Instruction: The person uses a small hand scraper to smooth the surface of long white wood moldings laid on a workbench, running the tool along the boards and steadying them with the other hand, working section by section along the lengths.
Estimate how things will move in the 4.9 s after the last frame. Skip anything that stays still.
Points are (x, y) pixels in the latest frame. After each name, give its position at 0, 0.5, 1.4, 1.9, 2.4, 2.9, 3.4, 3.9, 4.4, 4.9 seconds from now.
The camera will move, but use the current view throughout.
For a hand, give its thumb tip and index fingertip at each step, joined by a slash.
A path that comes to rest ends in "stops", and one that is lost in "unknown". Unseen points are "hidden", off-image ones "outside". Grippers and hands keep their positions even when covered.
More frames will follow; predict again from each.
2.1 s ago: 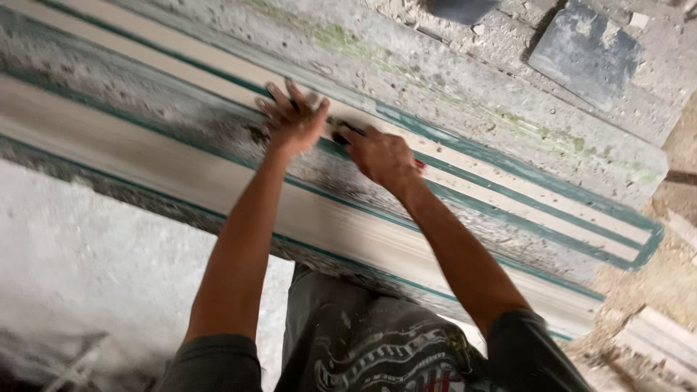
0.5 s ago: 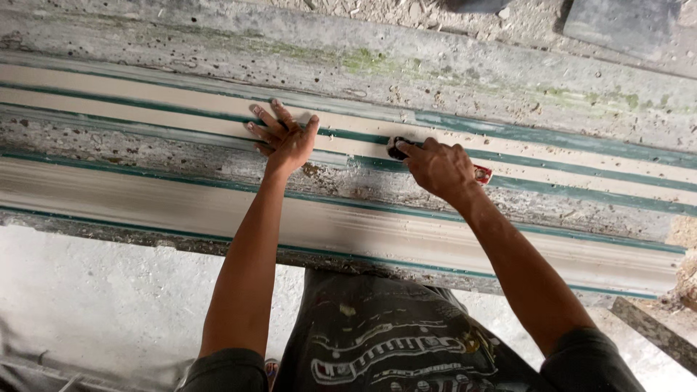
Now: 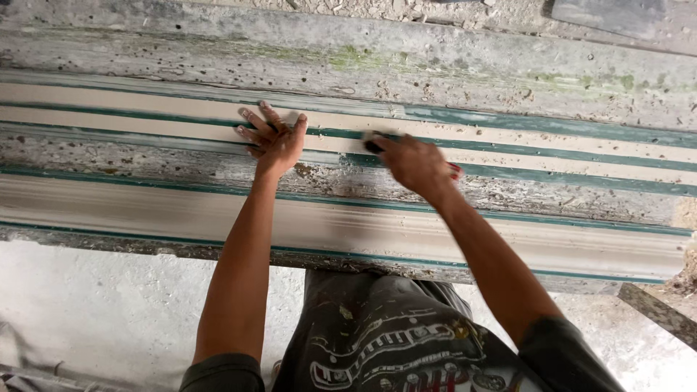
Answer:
black and red hand scraper: (411, 157) (414, 168) (419, 168) (460, 170) (636, 194) (577, 135) (534, 118) (529, 116) (556, 126) (526, 119)
left hand: (304, 126)/(271, 109) (302, 124)/(266, 108) (298, 117)/(256, 101) (295, 132)/(257, 109) (298, 115)/(251, 100) (313, 124)/(254, 102) (318, 124)/(262, 100) stops
right hand: (384, 155)/(376, 141) (393, 156)/(389, 149) (415, 163)/(415, 149) (465, 166)/(458, 155) (624, 182)/(622, 169) (535, 132)/(531, 117) (500, 127)/(496, 113) (504, 124)/(498, 110) (506, 121)/(503, 109) (500, 123)/(498, 110)

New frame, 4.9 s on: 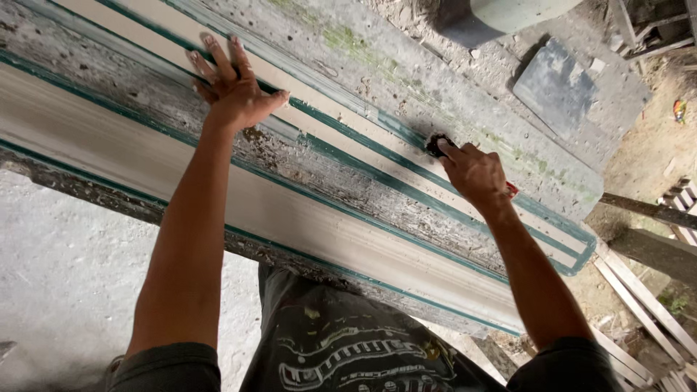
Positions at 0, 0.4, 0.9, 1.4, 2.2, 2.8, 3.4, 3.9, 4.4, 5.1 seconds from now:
black and red hand scraper: (470, 167) (453, 151) (464, 190) (527, 170) (436, 141) (455, 157) (418, 129) (400, 116) (393, 113) (378, 105)
left hand: (287, 95)/(231, 38) (286, 97)/(231, 40) (286, 97)/(231, 41) (287, 97)/(231, 42) (292, 98)/(237, 45) (294, 98)/(239, 44) (295, 98)/(242, 45) (294, 100)/(241, 45) (295, 102)/(241, 49) (296, 99)/(243, 43)
right hand: (450, 162)/(451, 151) (436, 144)/(433, 140) (453, 158)/(445, 149) (485, 156)/(494, 162) (405, 138)/(400, 125) (416, 150)/(412, 137) (382, 128)/(380, 113) (372, 110)/(366, 99) (361, 112)/(358, 101) (349, 108)/(343, 95)

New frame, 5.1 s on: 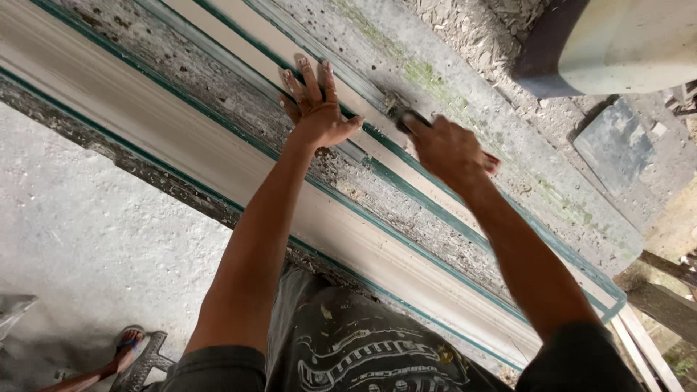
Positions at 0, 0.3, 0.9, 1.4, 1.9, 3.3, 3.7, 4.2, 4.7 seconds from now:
black and red hand scraper: (443, 139) (441, 135) (408, 109) (405, 109) (399, 92) (399, 104) (429, 116) (393, 83) (546, 269)
right hand: (416, 138)/(410, 123) (415, 136)/(410, 122) (379, 110)/(374, 95) (376, 109)/(373, 95) (366, 94)/(364, 81) (363, 99)/(360, 83) (397, 111)/(399, 100) (377, 81)/(383, 76) (527, 263)/(534, 257)

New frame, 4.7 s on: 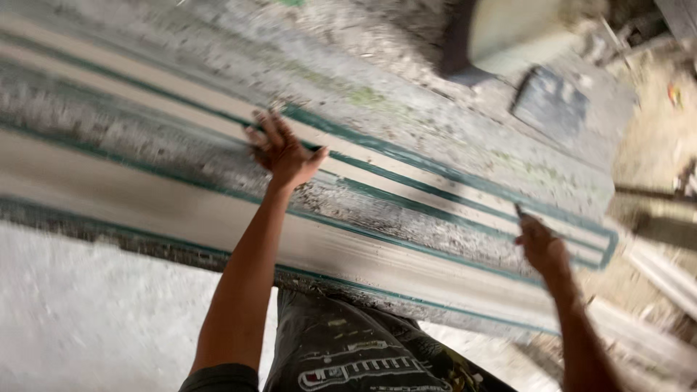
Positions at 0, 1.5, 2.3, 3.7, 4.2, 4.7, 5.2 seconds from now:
black and red hand scraper: (534, 231) (410, 307) (387, 214) (329, 181) (322, 177) stops
left hand: (328, 148)/(272, 113) (238, 238)/(226, 222) (226, 109)/(157, 59) (233, 123)/(166, 70) (234, 122)/(167, 70) (236, 127)/(175, 75) (237, 127)/(181, 77)
right hand: (515, 230)/(520, 223) (405, 304)/(413, 284) (355, 205)/(353, 188) (308, 184)/(299, 164) (294, 183)/(287, 161) (288, 179)/(281, 158) (288, 180)/(284, 162)

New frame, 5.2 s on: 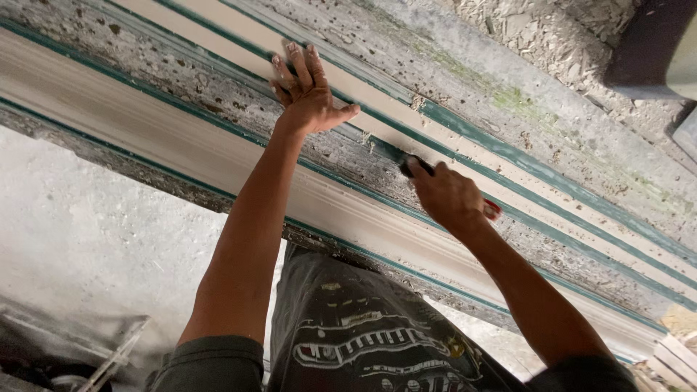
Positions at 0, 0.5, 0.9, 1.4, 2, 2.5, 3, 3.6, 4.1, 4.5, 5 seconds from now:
black and red hand scraper: (449, 187) (436, 185) (420, 174) (409, 164) (370, 145) (378, 157) (511, 217) (485, 180) (400, 135) (446, 164) (451, 160)
left hand: (355, 110)/(308, 49) (357, 101)/(312, 49) (357, 92)/(313, 46) (357, 89)/(314, 50) (351, 94)/(317, 58) (346, 82)/(314, 50) (349, 102)/(303, 47) (345, 98)/(298, 49) (342, 82)/(301, 46) stops
right hand: (411, 181)/(406, 159) (398, 177)/(395, 153) (379, 165)/(376, 141) (375, 159)/(370, 139) (344, 146)/(343, 126) (354, 156)/(348, 137) (483, 201)/(487, 184) (454, 176)/(453, 158) (368, 132)/(364, 113) (413, 155)/(406, 139) (416, 156)/(414, 138)

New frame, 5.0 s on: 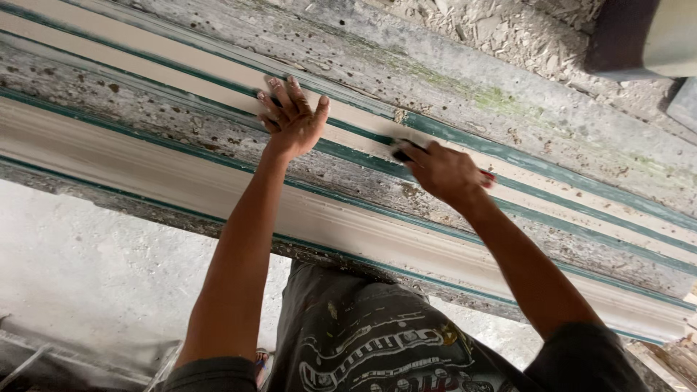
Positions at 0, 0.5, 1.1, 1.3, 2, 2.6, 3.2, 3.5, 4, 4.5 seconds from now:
black and red hand scraper: (442, 164) (406, 155) (432, 165) (375, 143) (392, 151) (486, 192) (480, 201) (377, 154) (512, 205) (499, 173)
right hand: (408, 166)/(404, 148) (377, 157)/(369, 138) (400, 159)/(392, 143) (343, 143)/(339, 128) (360, 149)/(357, 133) (459, 180)/(451, 161) (449, 185)/(442, 171) (349, 149)/(350, 128) (487, 190)/(478, 168) (488, 169)/(493, 148)

